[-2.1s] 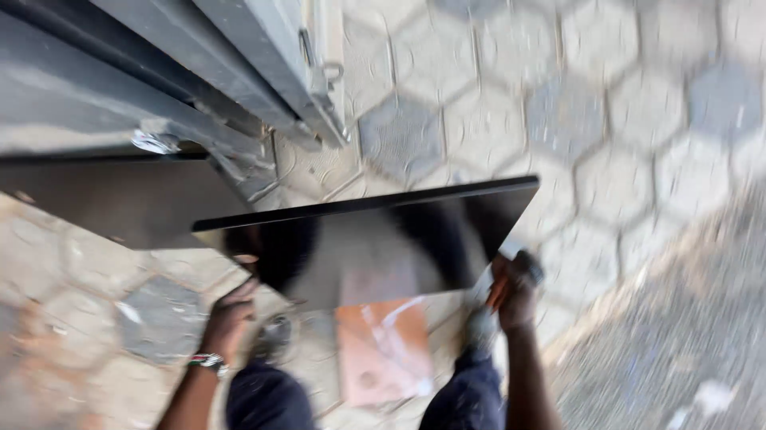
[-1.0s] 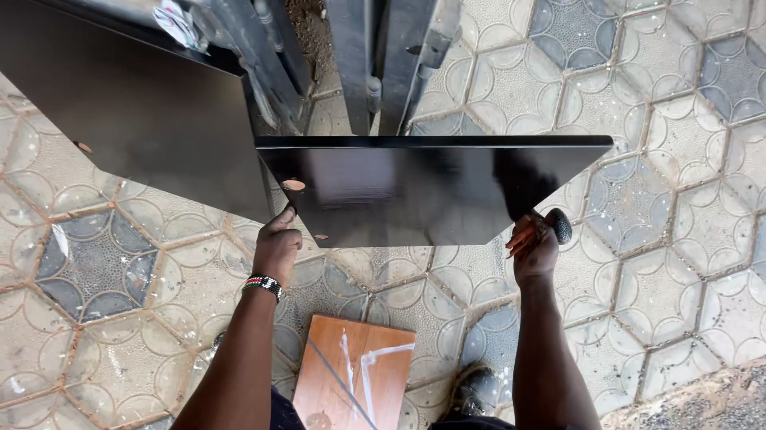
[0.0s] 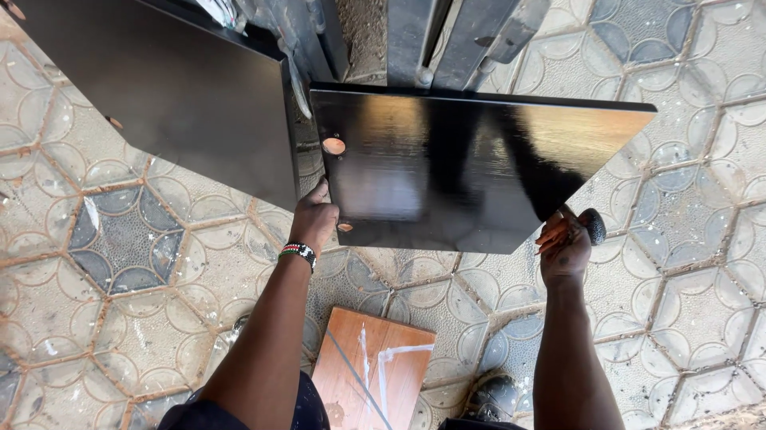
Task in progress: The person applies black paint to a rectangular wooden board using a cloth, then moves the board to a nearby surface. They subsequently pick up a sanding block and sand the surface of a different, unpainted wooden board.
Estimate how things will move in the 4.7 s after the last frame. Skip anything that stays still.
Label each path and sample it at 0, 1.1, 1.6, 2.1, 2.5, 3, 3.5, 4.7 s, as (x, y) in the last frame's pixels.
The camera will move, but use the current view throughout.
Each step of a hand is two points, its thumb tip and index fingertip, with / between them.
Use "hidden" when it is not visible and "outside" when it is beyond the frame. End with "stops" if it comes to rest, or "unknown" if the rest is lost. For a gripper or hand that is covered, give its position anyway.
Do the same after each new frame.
glossy black painted board: (455, 167) (520, 154) stops
orange cloth pad soaked in black paint: (583, 228) (310, 346) outside outside outside outside outside outside
left hand: (337, 222)/(329, 184) outside outside outside outside outside outside outside
right hand: (571, 219)/(566, 226) (294, 360)/(297, 371) outside outside outside outside outside outside

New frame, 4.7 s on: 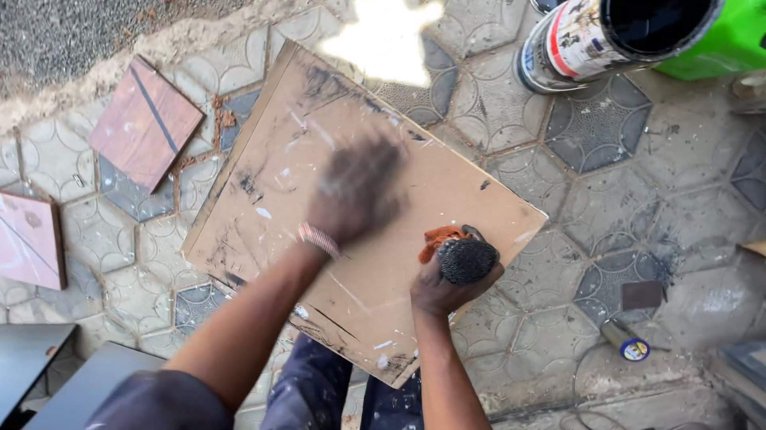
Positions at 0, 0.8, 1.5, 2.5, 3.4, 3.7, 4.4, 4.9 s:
orange cloth pad soaked in black paint: (461, 256) (572, 305) (543, 277) (549, 214) (545, 209) (544, 215) stops
left hand: (391, 185)/(386, 146) (453, 245)/(455, 211) (448, 233)/(455, 228) (451, 217)/(462, 207) (456, 219)/(457, 213) (448, 211)/(446, 194) (443, 217)/(441, 210) (443, 215)/(440, 211)
right hand: (444, 235)/(456, 236) (568, 294)/(565, 288) (537, 265)/(536, 252) (532, 201)/(545, 192) (524, 198)/(539, 194) (520, 197)/(534, 191) (527, 202)/(537, 192) (527, 202)/(536, 190)

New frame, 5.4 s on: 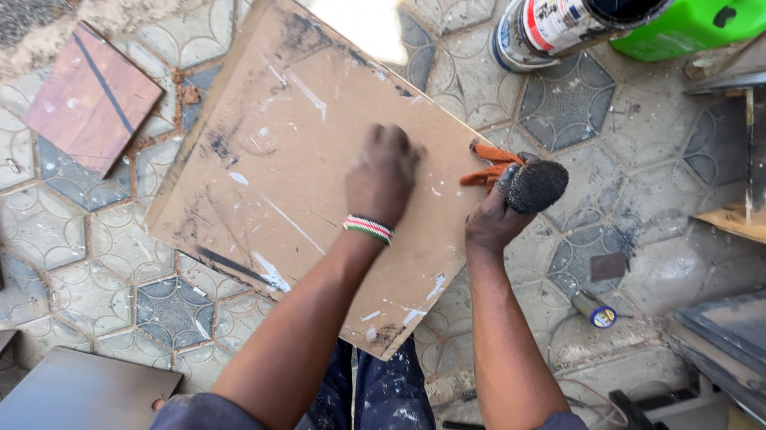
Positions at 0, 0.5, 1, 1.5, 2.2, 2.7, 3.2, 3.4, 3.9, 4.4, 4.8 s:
orange cloth pad soaked in black paint: (529, 183) (532, 186) (532, 185) (499, 184) outside outside outside (673, 168) (358, 293) (363, 269) (360, 261)
black and purple sandpaper sheets: hidden hidden hidden outside outside outside outside (757, 137) (470, 224) (414, 190) (426, 166)
left hand: (426, 161)/(409, 157) (440, 191)/(435, 178) (445, 193)/(442, 191) (441, 203)/(430, 194) outside outside outside (709, 175)/(692, 176) (390, 286)/(389, 290) (374, 266)/(368, 277) (373, 262)/(359, 277)
right hand: (512, 172)/(521, 161) (513, 170)/(525, 163) (508, 171)/(523, 163) (466, 168)/(482, 165) outside outside outside outside (452, 270)/(461, 250) (391, 241)/(377, 190) (423, 213)/(393, 184)

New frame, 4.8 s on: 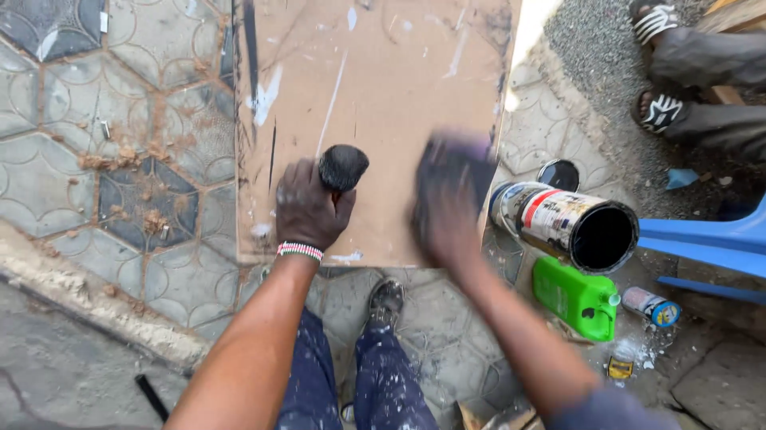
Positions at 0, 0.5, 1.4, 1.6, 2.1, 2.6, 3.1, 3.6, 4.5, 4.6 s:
orange cloth pad soaked in black paint: (342, 168) (341, 165) (349, 164) (350, 163) (349, 164) (348, 169) (354, 164) (352, 168) (341, 166) (323, 156)
black and purple sandpaper sheets: (456, 177) (462, 208) (471, 225) (477, 188) (463, 233) (450, 223) (421, 225) (443, 91) (459, 53) outside
left hand: (350, 181)/(324, 176) (350, 180)/(324, 177) (355, 178)/(326, 169) (357, 177)/(326, 172) (355, 177)/(325, 175) (353, 185)/(326, 180) (353, 186)/(331, 173) (351, 186)/(328, 175) (342, 178)/(325, 174) (332, 167)/(317, 173)
right hand: (414, 199)/(427, 159) (432, 237)/(430, 202) (456, 260)/(440, 209) (452, 235)/(445, 187) (442, 272)/(438, 212) (403, 243)/(434, 200) (385, 248)/(398, 207) (415, 106)/(418, 85) (413, 76)/(406, 30) (413, 4)/outside

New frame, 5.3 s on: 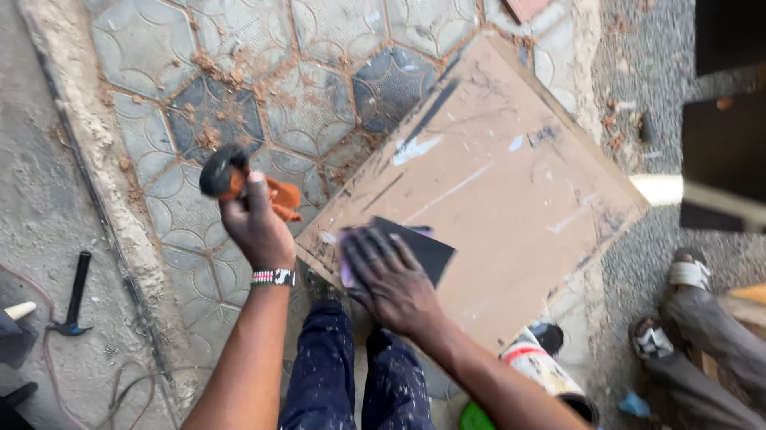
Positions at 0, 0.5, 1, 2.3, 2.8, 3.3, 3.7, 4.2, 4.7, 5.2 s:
orange cloth pad soaked in black paint: (235, 179) (294, 152) (302, 151) (307, 153) (307, 153) (317, 168) (319, 161) (321, 150) (319, 146) (316, 143)
black and purple sandpaper sheets: (399, 254) (409, 207) (518, 145) (565, 174) (478, 203) (449, 194) (423, 267) (379, 265) (389, 286) (380, 292)
left hand: (265, 176)/(255, 164) (312, 157)/(303, 169) (316, 159)/(307, 171) (321, 160)/(310, 174) (319, 159)/(312, 173) (326, 165)/(325, 182) (325, 165)/(324, 181) (333, 157)/(322, 178) (333, 154)/(321, 170) (329, 149)/(316, 158)
right hand: (369, 274)/(365, 247) (370, 229)/(366, 190) (464, 157)/(475, 122) (521, 162)/(549, 135) (438, 180)/(476, 162) (416, 170)/(461, 152) (396, 256)/(438, 246) (349, 242)/(387, 237) (348, 259)/(387, 254) (350, 301)/(350, 279)

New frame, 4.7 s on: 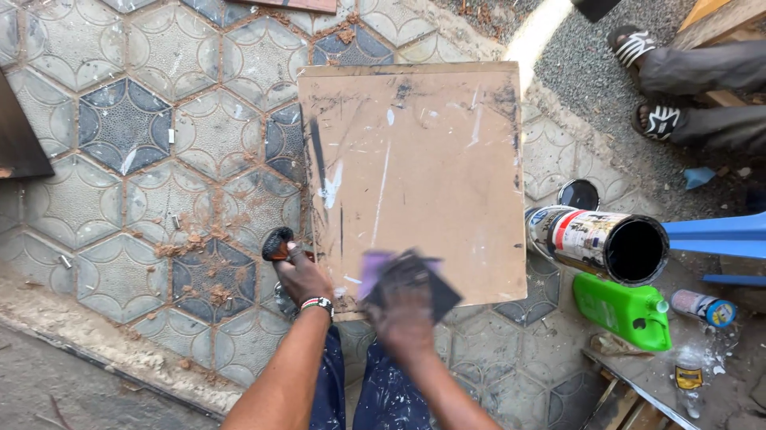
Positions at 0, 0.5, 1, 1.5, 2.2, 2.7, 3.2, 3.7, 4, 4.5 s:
black and purple sandpaper sheets: (408, 287) (407, 296) (423, 294) (423, 296) (359, 215) (368, 186) (367, 191) (367, 220) (376, 218) (359, 199)
right hand: (364, 296)/(388, 268) (394, 320)/(379, 307) (411, 324)/(401, 305) (418, 321)/(420, 299) (330, 231)/(326, 209) (353, 215)/(338, 205) (337, 215)/(343, 182) (372, 220)/(386, 191) (386, 214)/(382, 195) (346, 194)/(363, 186)

